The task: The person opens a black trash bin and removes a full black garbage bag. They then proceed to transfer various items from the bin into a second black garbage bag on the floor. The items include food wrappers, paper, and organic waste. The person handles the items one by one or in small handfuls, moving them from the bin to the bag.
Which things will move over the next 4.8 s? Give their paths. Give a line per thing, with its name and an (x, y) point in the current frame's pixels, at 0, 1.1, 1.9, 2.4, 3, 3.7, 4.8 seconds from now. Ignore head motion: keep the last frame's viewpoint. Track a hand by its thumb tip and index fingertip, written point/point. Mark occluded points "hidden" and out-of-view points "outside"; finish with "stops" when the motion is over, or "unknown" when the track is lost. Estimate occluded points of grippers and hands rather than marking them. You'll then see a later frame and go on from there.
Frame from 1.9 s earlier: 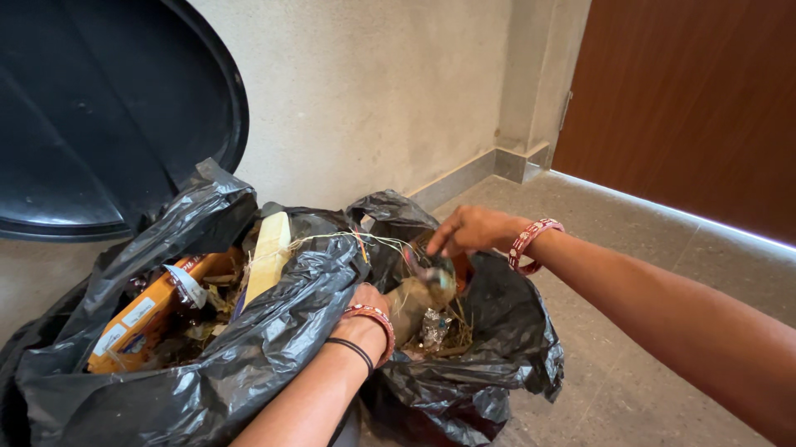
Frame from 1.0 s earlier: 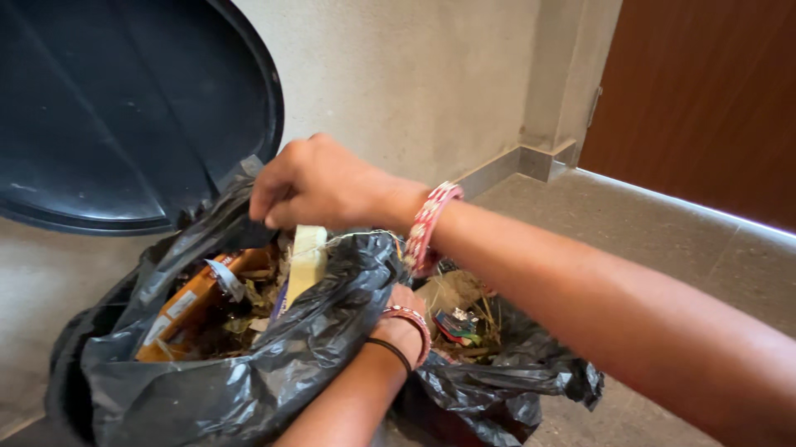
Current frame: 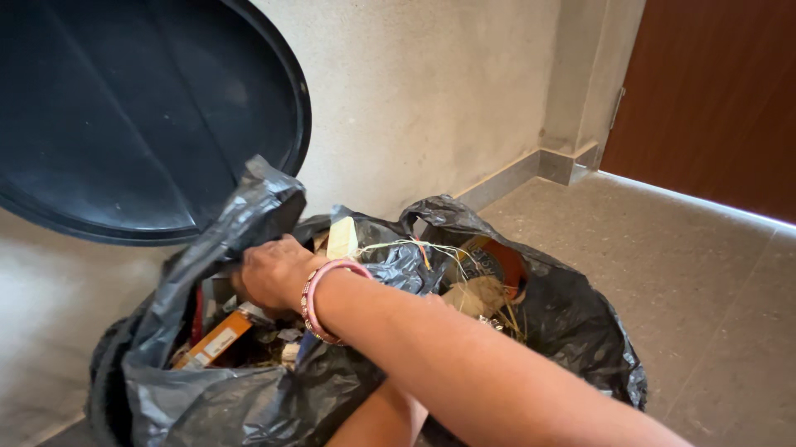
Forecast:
orange cardboard food box: (216, 340) (239, 175) (428, 99) (531, 203) (486, 340) (491, 347) (491, 347)
smaller black garbage bag: (535, 317) (519, 354) (509, 327) (507, 341) (497, 341) (514, 355) (497, 292)
left hand: (448, 339)/(442, 329) (427, 339)/(423, 331) (427, 331)/(423, 324) (412, 353)/(415, 331) (411, 348)/(413, 329) (424, 333)/(425, 328) (443, 343)/(434, 328)
right hand: (259, 293)/(258, 289) (343, 218)/(343, 202) (475, 80)/(471, 87) (552, 138)/(553, 143) (519, 309)/(507, 299) (372, 192)/(357, 192) (301, 359)/(283, 349)

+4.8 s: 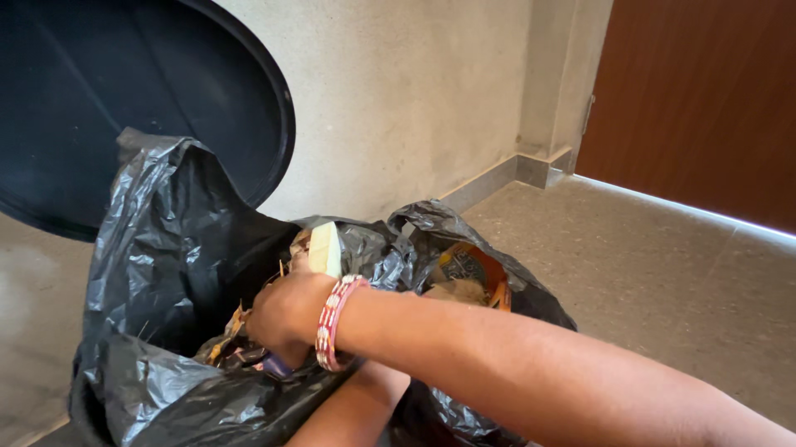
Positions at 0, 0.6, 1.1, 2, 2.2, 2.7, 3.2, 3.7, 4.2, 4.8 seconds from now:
yellow and blue carton: (318, 263) (251, 294) (322, 295) stops
clump of paper scraps and dry stalks: hidden hidden hidden (232, 328) (237, 322) (224, 304) (265, 278) (288, 212) (367, 152) (454, 225)
smaller black garbage bag: (479, 292) (464, 333) (471, 306) (503, 322) (509, 327) (474, 339) (479, 351) (488, 361) (482, 336) (488, 338)
left hand: (427, 342)/(419, 327) (423, 343)/(416, 329) (428, 346)/(423, 331) (421, 343)/(418, 329) (422, 344)/(418, 330) (421, 340)/(419, 327) (417, 332)/(413, 323) (408, 351)/(409, 335) (405, 341)/(406, 330) (399, 345)/(399, 335)
right hand: (289, 353)/(272, 345) (269, 263)/(239, 231) (258, 327)/(261, 305) (219, 390)/(204, 383) (213, 392)/(202, 390) (243, 284)/(238, 268) (280, 240)/(273, 228) (299, 154)/(298, 146) (385, 69)/(387, 65) (479, 177)/(468, 170)

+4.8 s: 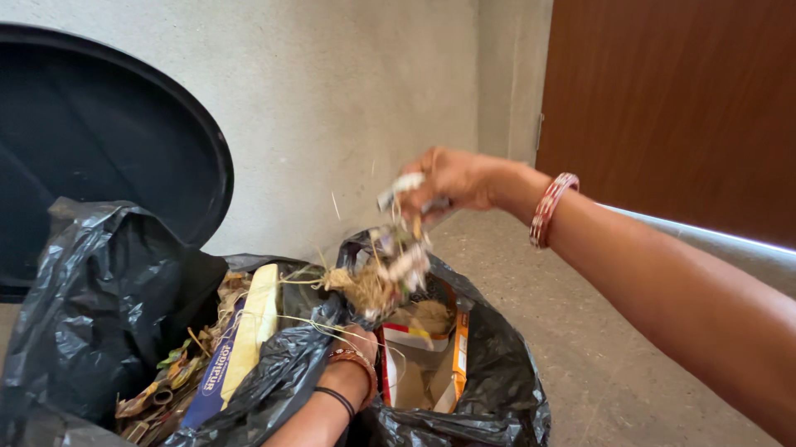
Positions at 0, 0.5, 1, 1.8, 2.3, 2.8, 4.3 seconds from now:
clump of paper scraps and dry stalks: (389, 255) (424, 319) (429, 322) (420, 342) (423, 361) stops
smaller black garbage bag: (448, 360) (443, 360) (444, 363) (446, 360) (448, 359) (443, 359) (462, 352)
left hand: (358, 377)/(357, 366) (358, 364)/(353, 361) (349, 389)/(355, 363) (372, 345)/(366, 353) (373, 353)/(366, 358) (362, 369)/(358, 363) (389, 375)/(385, 368)
right hand: (407, 206)/(397, 199) (430, 293)/(422, 288) (427, 290)/(420, 282) (425, 309)/(411, 300) (406, 291)/(404, 283) (344, 229)/(347, 224) (167, 406)/(155, 387)

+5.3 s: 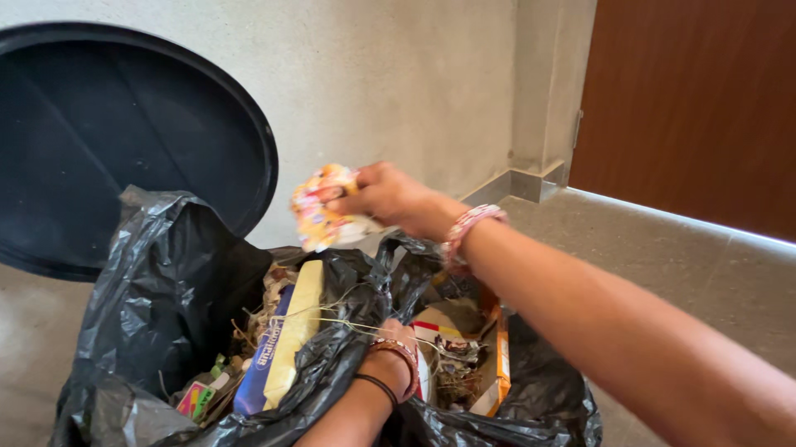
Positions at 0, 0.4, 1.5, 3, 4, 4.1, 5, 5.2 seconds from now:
crumpled orange and white wrapper: (328, 209) (450, 281) hidden hidden hidden hidden hidden hidden
smaller black garbage bag: (488, 366) (486, 361) (470, 349) (468, 369) stops
left hand: (397, 374)/(396, 367) (388, 377)/(393, 365) (397, 376)/(398, 353) (221, 314)/(218, 319) (197, 345)/(192, 332) (186, 315)/(178, 300) (220, 383)/(215, 378) (209, 391)/(208, 383)
right hand: (330, 208)/(331, 206) (456, 265)/(450, 260) (477, 281)/(476, 262) (460, 288)/(455, 278) stops

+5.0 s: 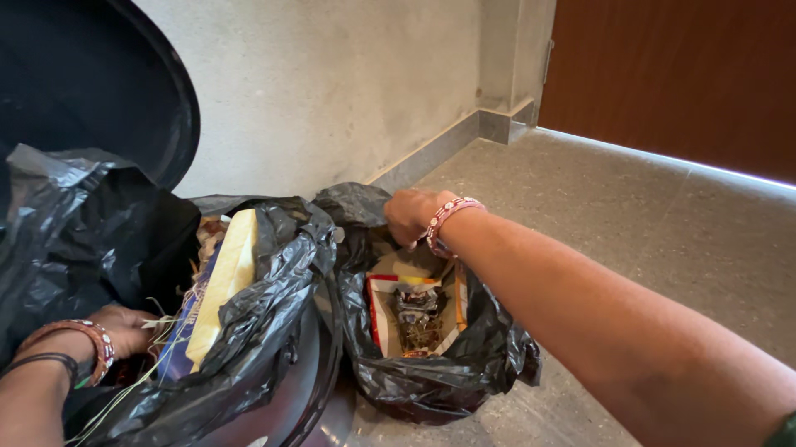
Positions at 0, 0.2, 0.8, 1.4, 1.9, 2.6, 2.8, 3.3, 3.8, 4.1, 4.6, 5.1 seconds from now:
white paper with gray clothing tags: hidden (137, 337) (115, 244) (161, 83) (308, 63) (376, 202) (379, 210) (418, 304) stops
black clothing tags with orange string: hidden hidden (52, 349) (113, 255) (248, 203) (296, 265) (298, 271) (325, 301) (325, 301) (315, 287) (318, 224) (377, 255)
smaller black garbage bag: (429, 317) (427, 319) (426, 318) (422, 316) (426, 319) (423, 320) (423, 321) (423, 315) (415, 306) (417, 304) (420, 306) (416, 312)
left hand: (166, 347)/(163, 342) (152, 356)/(154, 348) (113, 242)/(89, 219) (163, 84)/(125, 61) (269, 74)/(247, 62) (350, 201)/(344, 192) (354, 210)/(343, 195) (370, 211)/(322, 181) (300, 228)/(270, 210) (277, 306)/(293, 269) (289, 200)/(282, 168) (375, 188)/(341, 131)
right hand: (412, 247)/(408, 233) (413, 245)/(410, 231) (414, 240)/(410, 229) (418, 222)/(414, 215) (418, 219)/(414, 215) (421, 216)/(415, 213) (422, 218)/(418, 216) (422, 212)/(419, 209) stops

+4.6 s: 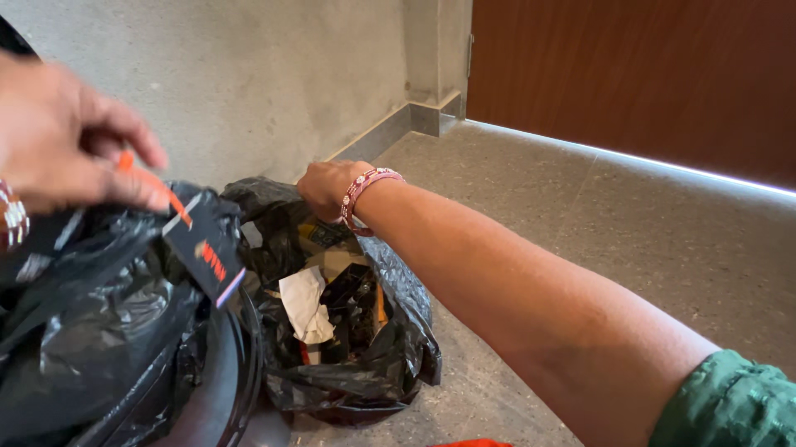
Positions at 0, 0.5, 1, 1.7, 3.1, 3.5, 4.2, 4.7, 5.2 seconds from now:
black clothing tags with orange string: (184, 230) (272, 259) (359, 348) (359, 348) (359, 348) (359, 348) (359, 348) hidden hidden
crumpled stained newspaper: hidden hidden hidden hidden outside (30, 111) (261, 289) (276, 267) (351, 304)
left hand: (162, 204)/(153, 168) (262, 185)/(222, 124) (118, 225)/(96, 231) (79, 322)/(68, 297) outside (2, 57)/outside (225, 210)/(227, 212) (253, 200)/(263, 203) (298, 274)/(325, 256)
right hand: (333, 206)/(326, 203) (333, 210)/(327, 205) (329, 210)/(328, 208) (326, 212)/(326, 209) (339, 213)/(341, 206) (344, 206)/(344, 203) (355, 199)/(356, 196) (357, 204)/(358, 198) (386, 210)/(355, 228)

